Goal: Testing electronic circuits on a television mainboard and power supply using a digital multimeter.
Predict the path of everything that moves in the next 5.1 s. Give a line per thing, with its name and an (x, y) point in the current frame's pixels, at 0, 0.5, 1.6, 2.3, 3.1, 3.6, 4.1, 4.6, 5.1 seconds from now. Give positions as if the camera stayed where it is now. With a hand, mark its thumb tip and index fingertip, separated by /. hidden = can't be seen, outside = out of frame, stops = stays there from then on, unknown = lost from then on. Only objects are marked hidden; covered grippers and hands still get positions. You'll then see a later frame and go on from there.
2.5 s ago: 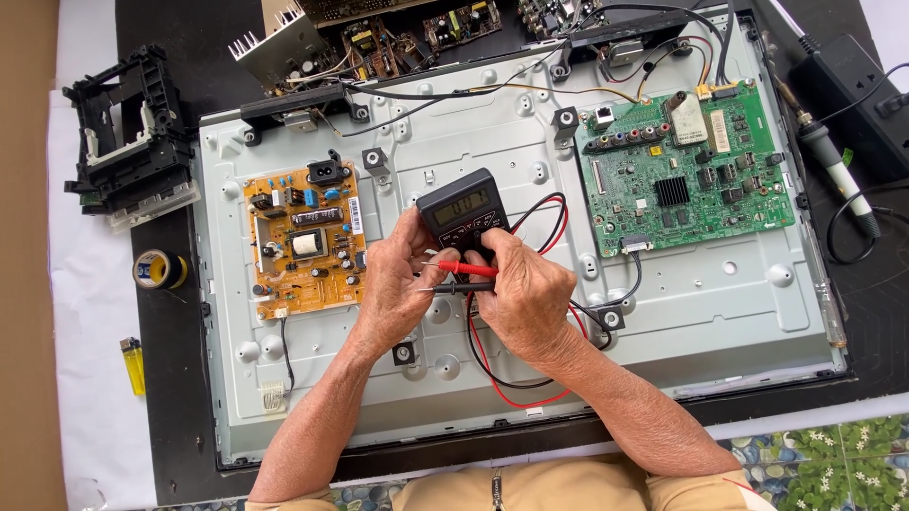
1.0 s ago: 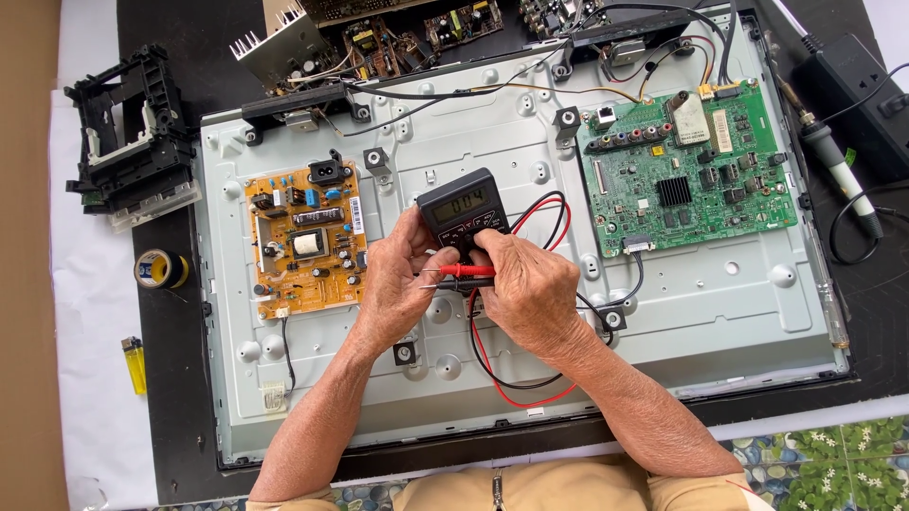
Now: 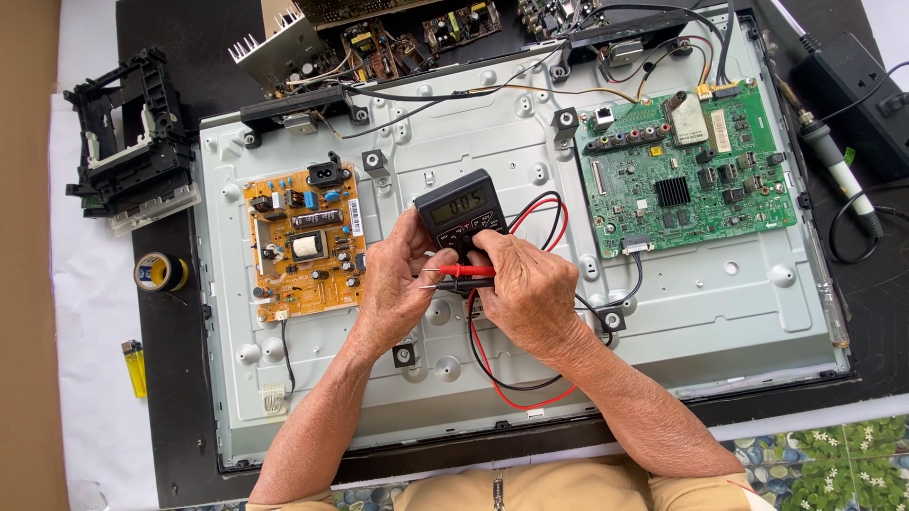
red and black test probes: (466, 278) (465, 277) (471, 267) (472, 268) (466, 265) (458, 258) (462, 251) (462, 248) (470, 267)
right hand: (471, 251)/(477, 242) (472, 252)/(478, 243) (469, 247)/(493, 253) stops

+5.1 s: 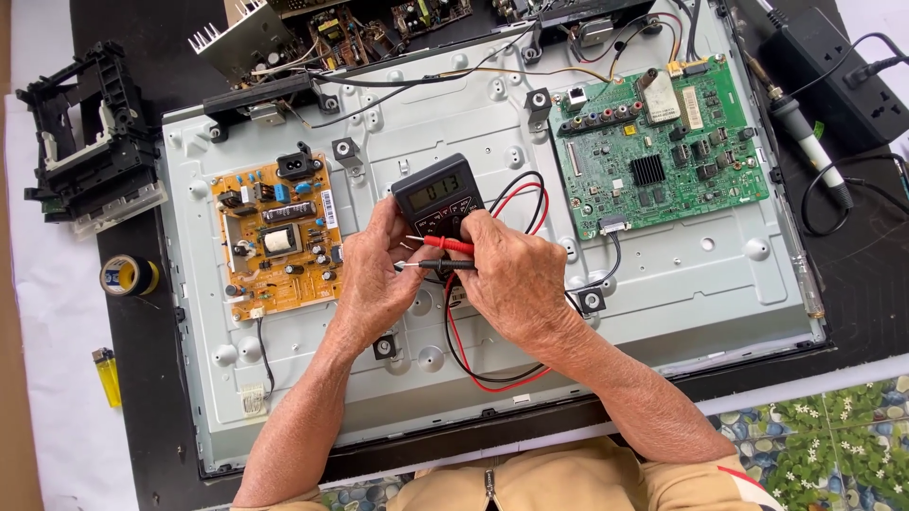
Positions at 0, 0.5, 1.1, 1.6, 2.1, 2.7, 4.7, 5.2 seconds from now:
black digital multimeter: (446, 213) (455, 212) (464, 215) (464, 215) (464, 215) (474, 256) (449, 272) (449, 272)
red and black test probes: (447, 254) (457, 255) (650, 160) (525, 162) (454, 164) (453, 191) (535, 38) hidden
left hand: (443, 242)/(424, 198) (429, 239)/(394, 178) (443, 253)/(446, 243) (429, 279)/(435, 257) (439, 247)/(433, 249) (444, 254)/(438, 255) (529, 57)/(516, 34) (468, 61)/(496, 98)
right hand: (444, 247)/(474, 245) (467, 248)/(477, 244) (590, 184)/(566, 200) (885, 109)/(897, 147) (502, 158)/(460, 154) (484, 197)/(476, 187) unknown

